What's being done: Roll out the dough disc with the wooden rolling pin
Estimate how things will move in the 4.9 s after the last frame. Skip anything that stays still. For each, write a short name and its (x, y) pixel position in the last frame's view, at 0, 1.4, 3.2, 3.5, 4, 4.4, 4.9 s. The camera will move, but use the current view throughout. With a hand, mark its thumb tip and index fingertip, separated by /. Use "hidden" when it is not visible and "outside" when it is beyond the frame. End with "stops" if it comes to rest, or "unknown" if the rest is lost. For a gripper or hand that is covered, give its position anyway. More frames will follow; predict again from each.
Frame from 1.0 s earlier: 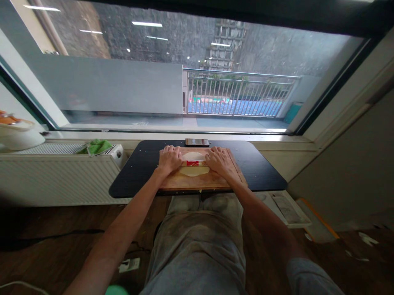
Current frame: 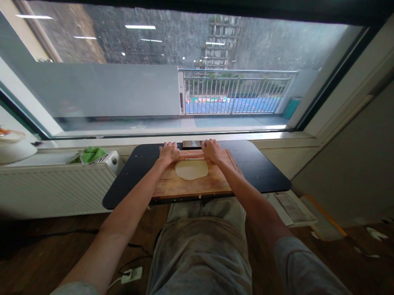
wooden rolling pin with red label: (191, 157) (192, 162) (194, 158) (193, 162) (193, 165) (192, 161) (192, 156)
left hand: (177, 148)/(176, 146) (181, 157)/(178, 160) (183, 155)/(180, 158) (180, 156)/(178, 160) (177, 159)/(176, 163) (179, 155)/(175, 159) (179, 151)/(175, 154)
right hand: (203, 142)/(204, 146) (204, 156)/(203, 158) (205, 154)/(205, 156) (207, 157)/(206, 159) (205, 159)/(205, 159) (203, 154)/(204, 157) (201, 148)/(203, 150)

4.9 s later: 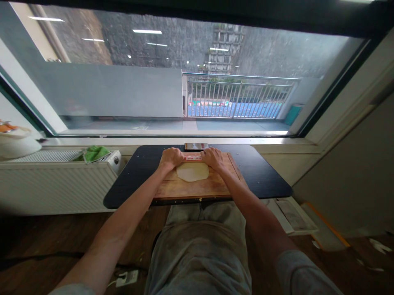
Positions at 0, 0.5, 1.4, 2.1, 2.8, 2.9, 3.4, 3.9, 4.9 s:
wooden rolling pin with red label: (193, 158) (193, 157) (193, 169) (194, 172) (193, 165) (193, 165) (193, 169) (193, 164) (193, 159)
left hand: (180, 153)/(177, 156) (180, 153)/(178, 155) (179, 162)/(177, 166) (180, 164)/(176, 168) (180, 156)/(176, 160) (180, 156)/(176, 161) (181, 163)/(177, 169) (182, 158)/(177, 164) (180, 154)/(177, 158)
right hand: (203, 151)/(205, 153) (203, 150)/(203, 154) (204, 160)/(205, 163) (205, 162)/(207, 167) (204, 155)/(206, 159) (204, 157)/(205, 160) (207, 166)/(204, 166) (207, 161)/(203, 161) (205, 155)/(203, 155)

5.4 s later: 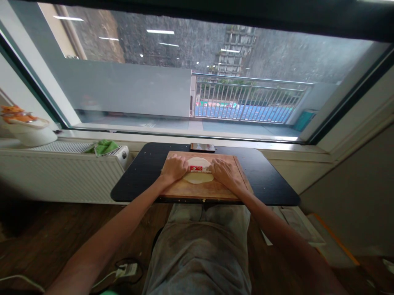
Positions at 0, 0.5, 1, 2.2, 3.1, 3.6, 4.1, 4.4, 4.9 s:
wooden rolling pin with red label: (199, 169) (200, 163) (199, 156) (199, 162) (199, 178) (199, 171) (199, 164) stops
left hand: (185, 161)/(182, 165) (186, 155)/(183, 159) (187, 150)/(184, 153) (187, 156)/(183, 160) (185, 170)/(181, 174) (186, 163)/(183, 165) (187, 154)/(184, 154) (188, 157)/(185, 157) (188, 159)/(187, 162)
right hand: (214, 166)/(212, 167) (212, 159)/(212, 162) (210, 152)/(210, 155) (212, 160)/(209, 160) (213, 172)/(213, 175) (210, 165)/(210, 166) (208, 155)/(207, 152) (207, 158)/(206, 157) (208, 163)/(207, 162)

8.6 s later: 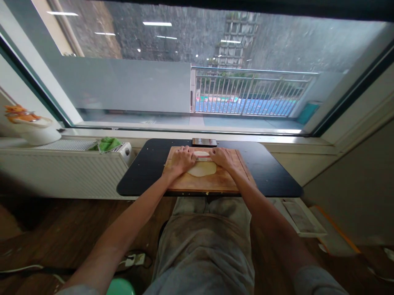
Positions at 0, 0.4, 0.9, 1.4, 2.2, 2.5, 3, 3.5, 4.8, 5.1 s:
wooden rolling pin with red label: (203, 159) (202, 157) (203, 156) (203, 162) (202, 160) (202, 156) (201, 155) (200, 167) (201, 158) (200, 159)
left hand: (194, 153)/(191, 154) (194, 150)/(191, 152) (193, 151)/(190, 152) (193, 155)/(190, 155) (193, 152)/(191, 153) (193, 148)/(190, 148) (191, 149)/(186, 152) (188, 160)/(183, 162) (191, 148)/(187, 150) (190, 148)/(187, 150)
right hand: (211, 151)/(213, 154) (209, 149)/(212, 152) (210, 148)/(213, 152) (212, 153)/(215, 156) (211, 150)/(213, 154) (212, 148)/(214, 152) (212, 150)/(214, 154) (213, 159)/(215, 163) (212, 147)/(213, 151) (212, 148)/(213, 151)

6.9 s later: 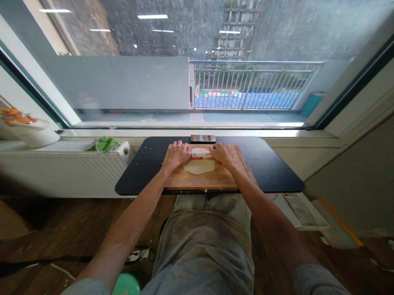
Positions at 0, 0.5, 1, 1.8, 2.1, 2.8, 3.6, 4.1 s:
left hand: (188, 147)/(186, 149) (188, 147)/(186, 148) (189, 147)/(186, 148) (189, 146)/(187, 148) (189, 146)/(187, 148) (195, 147)/(196, 150) stops
right hand: (212, 146)/(213, 151) (212, 146)/(213, 150) (211, 146)/(213, 150) (211, 145)/(213, 148) (209, 143)/(212, 147) (207, 145)/(206, 147) stops

